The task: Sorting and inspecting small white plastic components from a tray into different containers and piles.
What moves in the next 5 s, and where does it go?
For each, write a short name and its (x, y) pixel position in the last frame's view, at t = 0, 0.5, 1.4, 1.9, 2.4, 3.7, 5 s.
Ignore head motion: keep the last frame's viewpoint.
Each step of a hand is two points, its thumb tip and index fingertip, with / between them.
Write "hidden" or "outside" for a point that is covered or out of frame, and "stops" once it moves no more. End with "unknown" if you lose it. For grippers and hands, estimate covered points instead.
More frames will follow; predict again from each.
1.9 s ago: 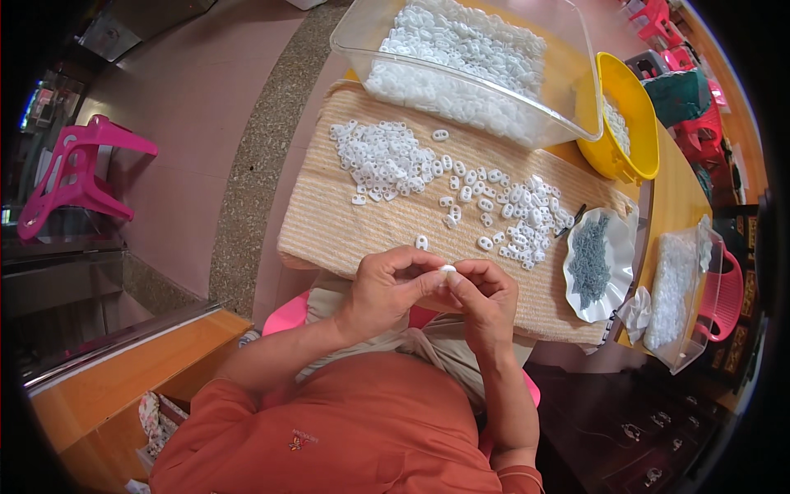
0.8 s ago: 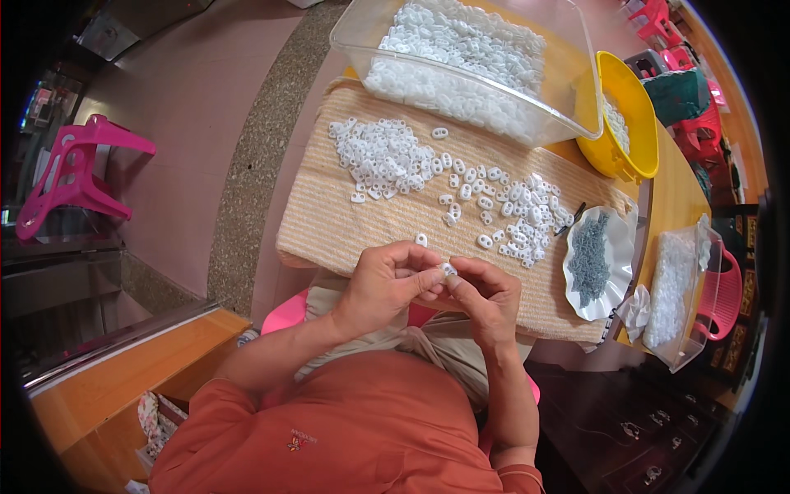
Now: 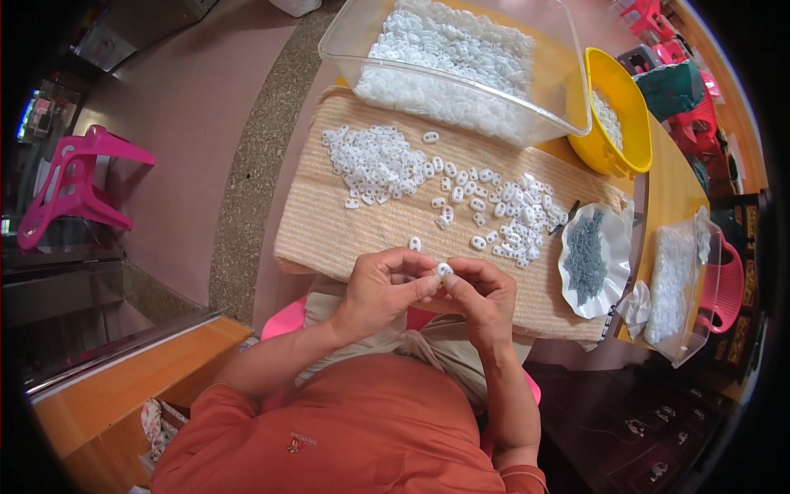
white plastic toggle insert: (441, 274) (439, 284) (430, 272) (419, 260) (417, 260) (423, 261) (434, 275)
white oval two-hole plastic shell: (444, 269) (453, 261) (456, 253) (457, 252) stops
left hand: (435, 281)/(436, 266) (432, 282)/(434, 270) (421, 273)/(423, 263) (409, 258)/(412, 247) (408, 255)/(413, 245) (414, 256)/(418, 248) (427, 278)/(434, 269)
right hand: (445, 280)/(443, 267) (460, 271)/(462, 258) (465, 270)/(466, 259) (472, 265)/(469, 254) (456, 269)/(451, 255) (451, 275)/(441, 265) (441, 281)/(438, 274)

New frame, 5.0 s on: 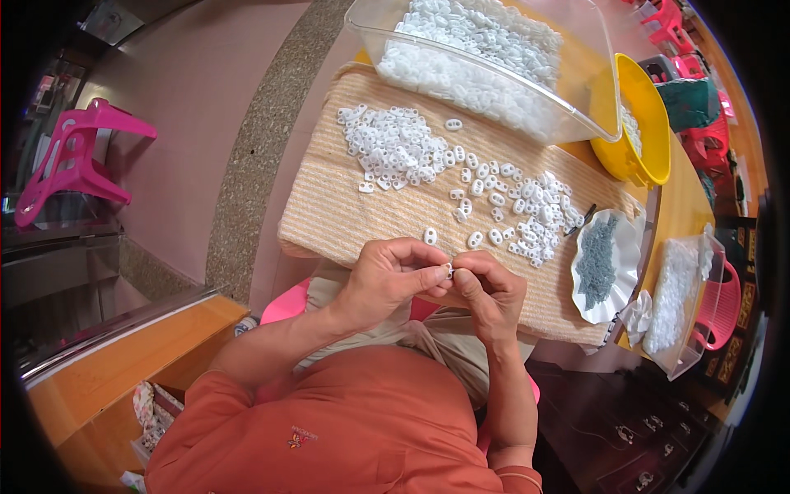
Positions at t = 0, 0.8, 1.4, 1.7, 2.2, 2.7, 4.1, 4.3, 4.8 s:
white plastic toggle insert: (448, 269) (447, 267) (447, 269) (447, 270) (445, 272) (447, 272) (428, 243) stops
white oval two-hole plastic shell: (475, 240) (475, 240) (475, 240) (475, 240) (475, 240) (475, 240) (473, 246) (475, 243) (473, 256)
left hand: (441, 272)/(448, 263) (442, 273)/(449, 262) (440, 276)/(448, 263) (441, 277)/(447, 265) (444, 277)/(448, 268) (442, 278)/(449, 267) (421, 244)/(424, 232) (422, 246)/(425, 233) (425, 250)/(429, 241)
right hand: (453, 275)/(450, 267) (456, 275)/(451, 267) (455, 276)/(453, 277) (453, 278)/(452, 279) (447, 289)/(447, 289) (444, 288)/(448, 286) (478, 253)/(479, 243) (476, 252)/(478, 237) (465, 268)/(471, 247)

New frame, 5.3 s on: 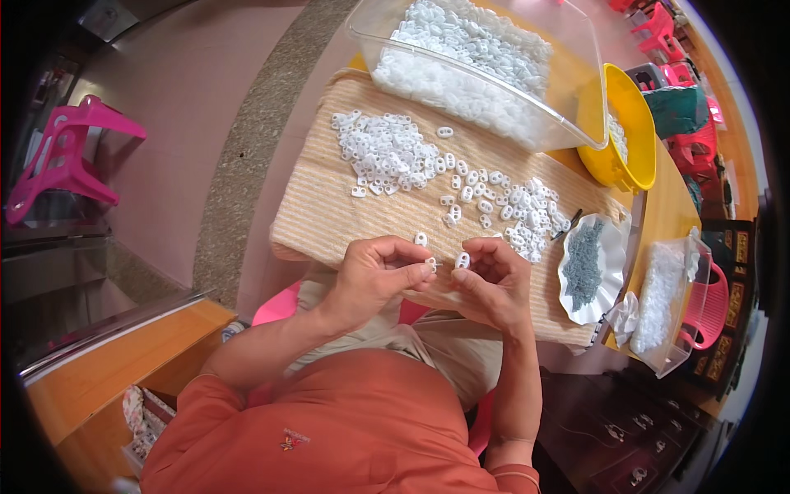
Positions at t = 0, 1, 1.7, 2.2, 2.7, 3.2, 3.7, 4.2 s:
white oval two-hole plastic shell: (462, 261) (449, 267) (448, 268) stops
right hand: (457, 270)/(464, 247) (446, 281)/(447, 255) (445, 277)/(444, 255) (442, 279)/(439, 269) (438, 275)/(441, 276) (446, 280)/(443, 270) (446, 278)/(441, 267) (439, 276)/(443, 275)

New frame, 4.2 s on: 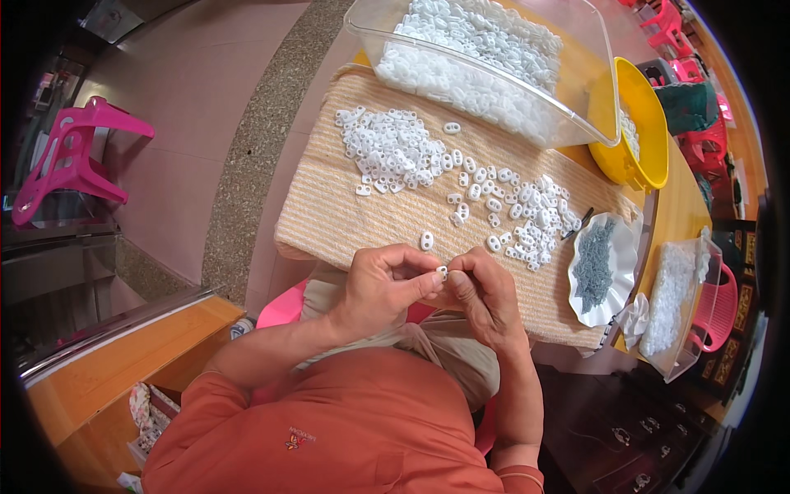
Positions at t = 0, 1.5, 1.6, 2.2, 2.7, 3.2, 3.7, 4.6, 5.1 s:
white plastic toggle insert: (442, 270) (440, 269) (440, 269) (441, 271) (441, 272) (443, 275) (444, 276) (447, 284) (445, 293)
white oval two-hole plastic shell: (451, 273) (457, 268) (457, 268) (457, 270) (455, 272) (452, 275) (452, 275) (455, 284) (454, 293)
left hand: (436, 278)/(440, 268) (433, 275)/(437, 266) (433, 275)/(437, 266) (435, 276)/(437, 268) (436, 277)/(438, 268) (437, 279)/(440, 270) (438, 278)/(440, 272) (438, 286)/(446, 279) (434, 290)/(440, 285)
right hand: (445, 276)/(450, 276) (457, 278)/(457, 254) (457, 278)/(457, 254) (460, 281)/(457, 254) (457, 284)/(453, 258) (455, 286)/(448, 260) (457, 287)/(450, 262) (449, 293)/(444, 271) (442, 305)/(442, 280)

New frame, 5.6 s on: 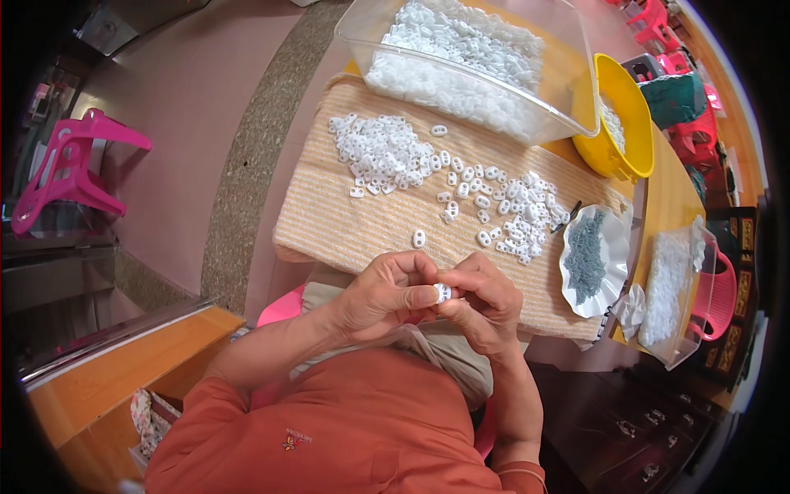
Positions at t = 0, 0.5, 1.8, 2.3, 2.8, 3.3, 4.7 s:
white plastic toggle insert: (438, 293) (427, 297) (468, 294) stops
white oval two-hole plastic shell: (446, 293) (429, 297) (469, 294) stops
thin wooden stick: hidden hidden hidden hidden (539, 145) (561, 152) (571, 160)
left hand: (431, 290)/(437, 282) (425, 296)/(420, 278) (432, 287)/(430, 275) (433, 297)/(433, 285) (437, 298)/(436, 286) (435, 294)/(436, 283) (436, 300)/(438, 292)
right hand: (433, 307)/(436, 278) (422, 317)/(428, 284) (568, 161)/(569, 147) (543, 139)/(541, 120) (556, 158)/(555, 156) (583, 182)/(584, 179) (589, 118)/(594, 126)

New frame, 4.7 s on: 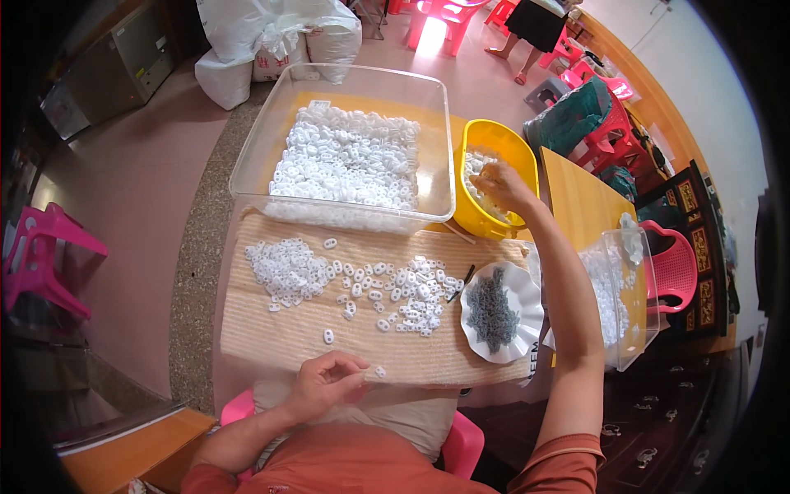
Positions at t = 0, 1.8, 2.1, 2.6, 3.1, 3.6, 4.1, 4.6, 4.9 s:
left hand: (357, 380)/(358, 373) (353, 373)/(350, 361) (375, 381)/(375, 369) (377, 372)/(380, 367) (362, 340)/(364, 326) (332, 345)/(332, 331) (326, 341)/(330, 335) (338, 346)/(336, 335) (337, 348)/(333, 340)
right hand: (472, 181)/(481, 185) (461, 289)/(447, 273) (456, 292)/(442, 275) (453, 296)/(444, 282) (446, 303)/(441, 289) (434, 314)/(434, 307) (425, 354)/(426, 352) (403, 399)/(403, 395) (395, 389)/(393, 387)

